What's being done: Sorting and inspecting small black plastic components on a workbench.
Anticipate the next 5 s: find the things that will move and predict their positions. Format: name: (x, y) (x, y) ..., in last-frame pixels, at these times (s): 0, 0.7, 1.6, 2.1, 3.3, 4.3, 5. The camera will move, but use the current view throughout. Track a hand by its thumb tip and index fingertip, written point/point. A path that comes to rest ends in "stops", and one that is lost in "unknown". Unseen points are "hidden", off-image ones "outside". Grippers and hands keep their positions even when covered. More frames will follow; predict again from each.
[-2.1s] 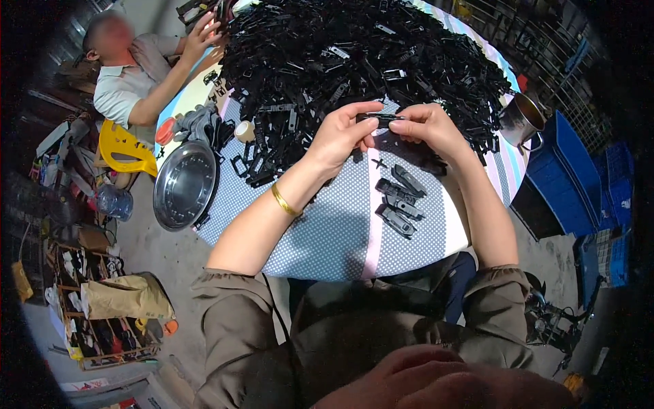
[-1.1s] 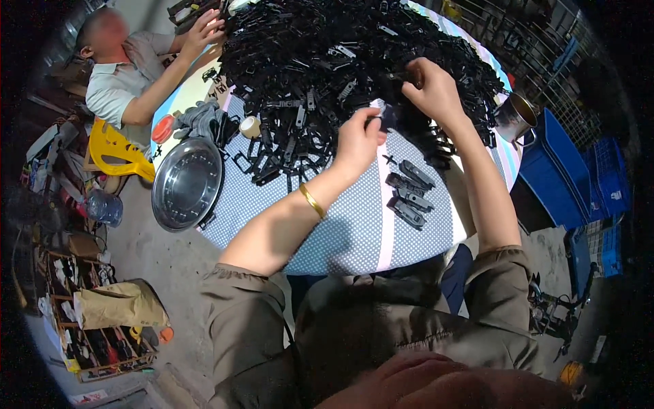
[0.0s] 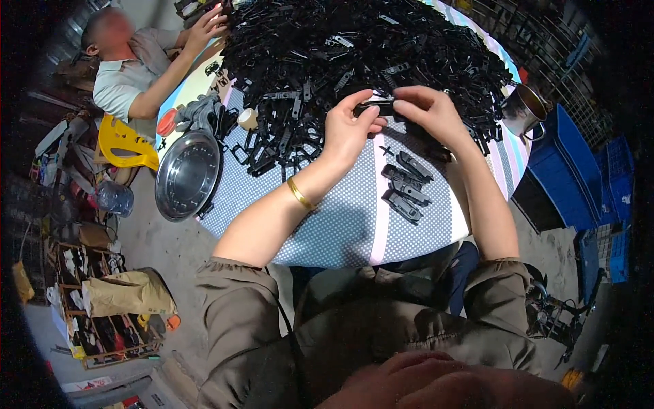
black plastic latch piece: (376, 106) (412, 154) (400, 157) stops
black plastic latch piece: hidden hidden hidden hidden (393, 110) (393, 100) (379, 105)
left hand: (377, 107)/(372, 94) (408, 159)/(415, 134) (384, 68)/(389, 59) (389, 54)/(392, 50) (386, 99)/(382, 97) (388, 107)/(388, 89) (378, 109)/(377, 94)
right hand: (398, 101)/(397, 96) (411, 99)/(413, 93) (408, 105)/(413, 97) (421, 94)/(419, 83) (391, 119)/(388, 90) (410, 90)/(403, 78) (395, 112)/(386, 93)

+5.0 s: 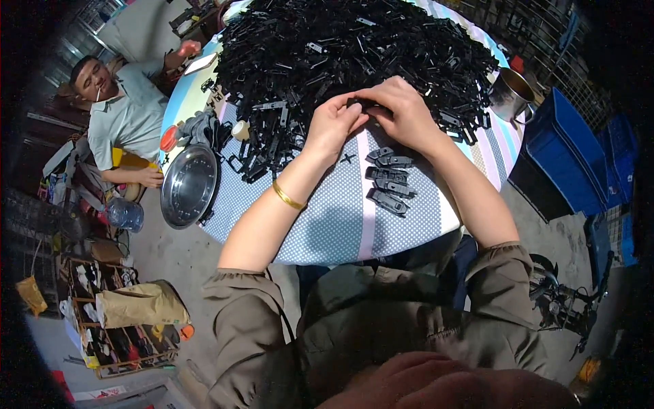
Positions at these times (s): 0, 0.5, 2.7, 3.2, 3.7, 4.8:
black plastic latch piece: (360, 104) (355, 105) (351, 102) (356, 107) (350, 115) (356, 114)
left hand: (359, 109)/(358, 95) (344, 108)/(347, 97) (350, 105)/(350, 87) (347, 104)/(351, 88) (356, 111)/(353, 95) (352, 123)/(350, 101)
right hand: (375, 110)/(363, 93) (368, 105)/(364, 93) (364, 103)/(361, 93) (368, 106)/(356, 100) (404, 69)/(398, 66) (371, 121)/(360, 102)

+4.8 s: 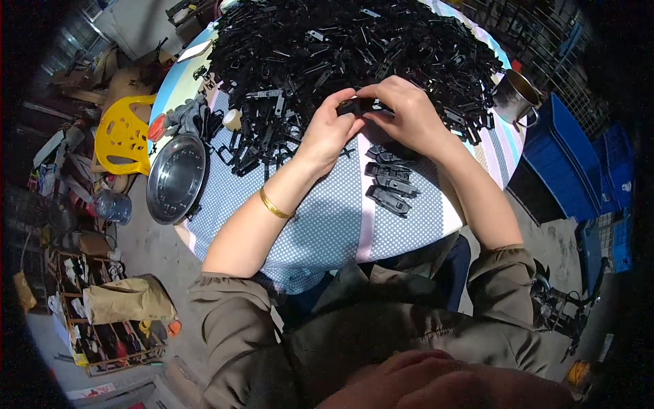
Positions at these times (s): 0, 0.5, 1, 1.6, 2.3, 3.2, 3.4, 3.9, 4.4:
black plastic latch piece: (358, 106) (350, 111) (358, 102) (417, 205) stops
left hand: (352, 115)/(351, 93) (356, 116)/(352, 92) (362, 105)/(360, 82) (403, 227)/(435, 220) (360, 111)/(362, 102) (364, 118)/(362, 108) (357, 108)/(347, 98) (367, 120)/(363, 110) (358, 111)/(352, 98)
right hand: (374, 114)/(363, 93) (364, 121)/(354, 98) (379, 99)/(368, 93) (413, 42)/(403, 32) (366, 118)/(368, 109) (388, 22)/(397, 23) (379, 61)/(381, 65) (401, 35)/(404, 33) (389, 27)/(381, 13)

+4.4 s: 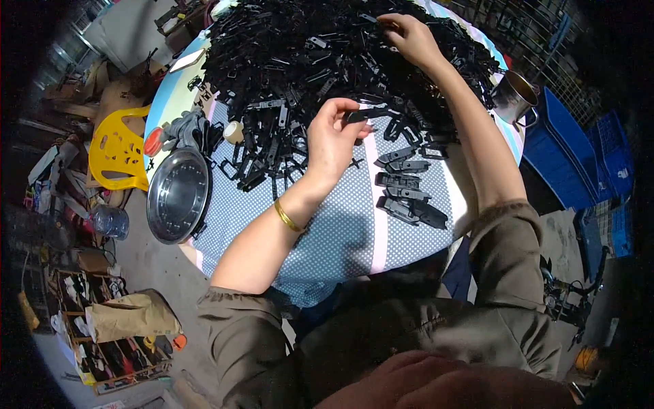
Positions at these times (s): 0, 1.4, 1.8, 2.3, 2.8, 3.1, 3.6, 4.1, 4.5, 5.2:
black plastic latch piece: (366, 115) (361, 120) (368, 120) (361, 119) (356, 115) (351, 122) (362, 117) (370, 114) (409, 188) (413, 206)
left hand: (362, 120)/(355, 107) (362, 127)/(361, 106) (359, 117)/(357, 103) (345, 113)/(352, 106) (337, 114)/(344, 107) (335, 106)/(333, 86) (351, 112)/(349, 99) (368, 117)/(365, 94) (412, 195)/(423, 180) (368, 123)/(365, 104)
right hand: (387, 32)/(379, 17) (376, 129)/(374, 116) (394, 96)/(393, 80) (446, 79)/(448, 72) (393, 113)/(389, 91) (383, 123)/(379, 99) (381, 131)/(372, 109) (386, 123)/(373, 111) (458, 74)/(463, 71) (406, 73)/(402, 70)

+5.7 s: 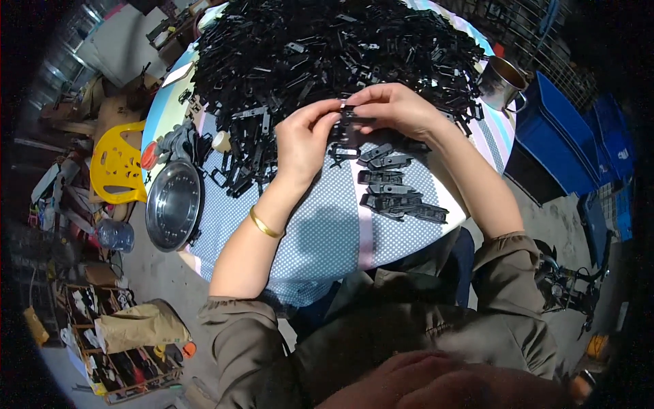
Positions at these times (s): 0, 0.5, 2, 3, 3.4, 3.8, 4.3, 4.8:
black plastic latch piece: (346, 112) (341, 110) (340, 107) (331, 110) (345, 110) (347, 116) (345, 113) (343, 118)
left hand: (334, 115)/(336, 102) (320, 109)/(328, 104) (339, 111)/(336, 95) (328, 106)/(331, 97) (330, 112)/(336, 101) (336, 116)/(340, 102) stops
right hand: (357, 107)/(348, 106) (366, 114)/(355, 104) (349, 98)/(349, 97) (375, 91)/(375, 86) (355, 101)/(358, 104) (353, 109)/(359, 111) (355, 117)/(349, 103) (414, 52)/(409, 41)

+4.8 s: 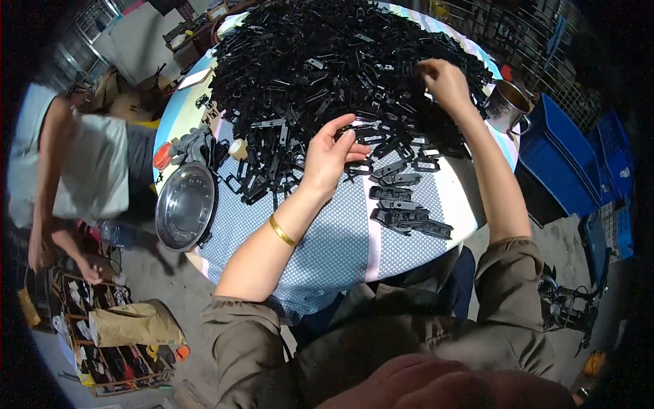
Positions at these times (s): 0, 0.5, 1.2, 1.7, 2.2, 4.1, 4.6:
left hand: (353, 131)/(354, 118) (342, 128)/(346, 118) (346, 132)/(353, 123) (342, 129)/(350, 118) (347, 128)/(343, 115) (418, 291)/(442, 273) (425, 248)/(433, 229)
right hand: (424, 74)/(420, 64) (412, 72)/(409, 64) (374, 109)/(369, 96) (376, 119)/(363, 101) (369, 133)/(362, 114) (431, 286)/(448, 263) (459, 191)/(460, 184)

